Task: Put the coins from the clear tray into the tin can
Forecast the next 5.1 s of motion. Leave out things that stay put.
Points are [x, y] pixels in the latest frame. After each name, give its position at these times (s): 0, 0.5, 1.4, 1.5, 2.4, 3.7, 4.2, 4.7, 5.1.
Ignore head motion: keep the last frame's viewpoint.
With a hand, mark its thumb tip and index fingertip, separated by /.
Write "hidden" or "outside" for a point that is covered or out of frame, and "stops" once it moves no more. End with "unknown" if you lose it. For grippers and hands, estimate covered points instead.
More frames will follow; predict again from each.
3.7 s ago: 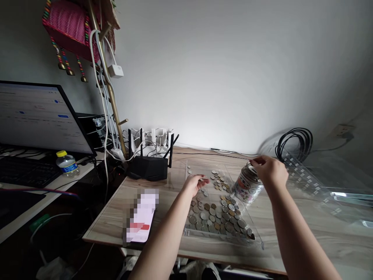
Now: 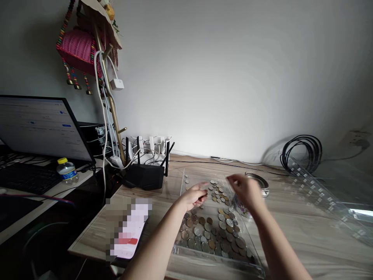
left hand: [207, 191]/[210, 184] [198, 189]/[201, 187] [201, 188]/[205, 185] [200, 187]/[204, 185] [198, 184]/[203, 184] [197, 175]/[208, 180] [195, 177]/[202, 181] [205, 223]/[206, 214] [205, 251]/[203, 236]
right hand: [229, 180]/[227, 180] [253, 176]/[254, 176] [253, 176]/[252, 174] [258, 181]/[258, 180] [232, 176]/[230, 171] [246, 176]/[245, 176] [248, 174]/[246, 168] [212, 233]/[205, 220] [218, 247]/[214, 246]

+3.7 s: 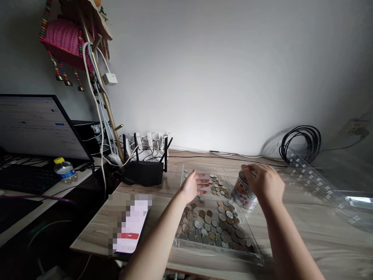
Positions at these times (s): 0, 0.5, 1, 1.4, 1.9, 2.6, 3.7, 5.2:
handful of coins: hidden hidden hidden hidden hidden hidden [202, 200] [192, 189]
left hand: [196, 170]/[207, 175] [194, 172]/[201, 175] [205, 217]/[206, 208] [205, 244]/[203, 230] [202, 242]/[208, 238] [200, 242]/[207, 245] [203, 192]/[203, 193] [196, 182]/[194, 180]
right hand: [245, 169]/[245, 170] [247, 167]/[245, 161] [212, 226]/[206, 214] [218, 239]/[214, 238] [224, 243]/[221, 241] [250, 239]/[236, 228] [218, 204]/[218, 201] [197, 189]/[197, 188]

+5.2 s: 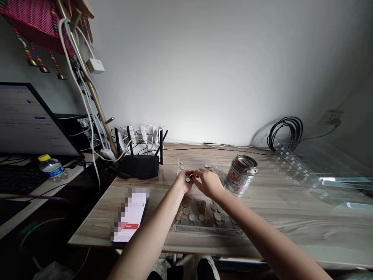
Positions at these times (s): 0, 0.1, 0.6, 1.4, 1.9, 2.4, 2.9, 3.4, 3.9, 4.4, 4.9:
handful of coins: [188, 179] [189, 179] [191, 178] [195, 180] [196, 181] [197, 182] [198, 180] [198, 179] [196, 179] [196, 180] [196, 177]
left hand: [192, 172]/[190, 171] [192, 172]/[189, 171] [191, 174]/[191, 172] [198, 175]/[200, 173] [200, 177]/[203, 173] [200, 175]/[202, 175] [199, 175]/[203, 173] [198, 179]/[203, 174] [196, 170]/[203, 172] [196, 168]/[205, 172] [193, 170]/[200, 170]
right hand: [193, 178]/[193, 178] [194, 179]/[193, 178] [223, 160]/[222, 159] [200, 177]/[198, 177] [248, 161]/[245, 159] [204, 179]/[203, 181] [234, 159]/[233, 156] [237, 158]/[236, 157] [241, 159]/[244, 159] [199, 183]/[196, 184] [251, 161]/[248, 158]

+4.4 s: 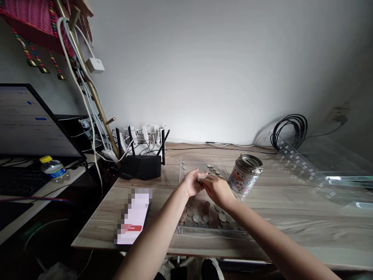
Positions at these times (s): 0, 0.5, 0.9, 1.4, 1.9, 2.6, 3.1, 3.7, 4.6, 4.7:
left hand: [199, 168]/[209, 172] [196, 170]/[203, 170] [197, 170]/[203, 170] [197, 170]/[202, 170] [195, 162]/[210, 167] [187, 165]/[193, 165] [189, 166]/[194, 167] [195, 170]/[199, 170] stops
right hand: [203, 184]/[200, 184] [257, 160]/[253, 157] [247, 161]/[246, 160] [251, 159]/[250, 158] [202, 183]/[201, 183] [224, 162]/[222, 159] unknown

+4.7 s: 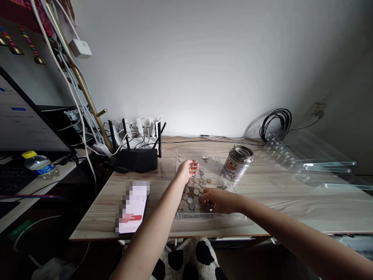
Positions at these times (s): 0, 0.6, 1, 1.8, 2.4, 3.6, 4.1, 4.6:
left hand: [193, 161]/[196, 162] [198, 162]/[204, 167] [189, 161]/[190, 160] [184, 160]/[184, 158] [186, 161]/[187, 159] stops
right hand: [213, 208]/[208, 209] [203, 179]/[203, 180] [201, 171]/[199, 170] [198, 191]/[195, 185] [198, 196]/[196, 191] [206, 188]/[204, 185] stops

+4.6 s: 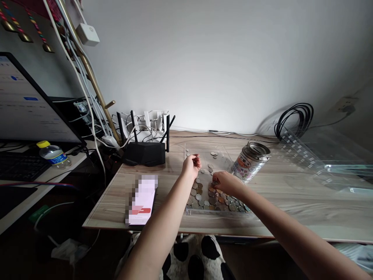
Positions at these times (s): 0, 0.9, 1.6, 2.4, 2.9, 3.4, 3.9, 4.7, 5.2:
handful of coins: [195, 162] [193, 160] [200, 163] [208, 170] [202, 163] [206, 168] stops
left hand: [196, 156]/[197, 155] [194, 155]/[195, 154] [200, 162]/[202, 157] [212, 165]/[217, 165] [204, 158]/[208, 157] [207, 157]/[214, 162] [207, 161]/[214, 161] [205, 155]/[214, 161] [207, 160]/[214, 161]
right hand: [217, 186]/[214, 183] [200, 188]/[198, 185] [248, 144]/[249, 144] [215, 171]/[212, 172] [267, 147]/[268, 146] [214, 171]/[208, 170] [262, 146]/[260, 145] [217, 170]/[211, 166] [247, 150]/[244, 146]

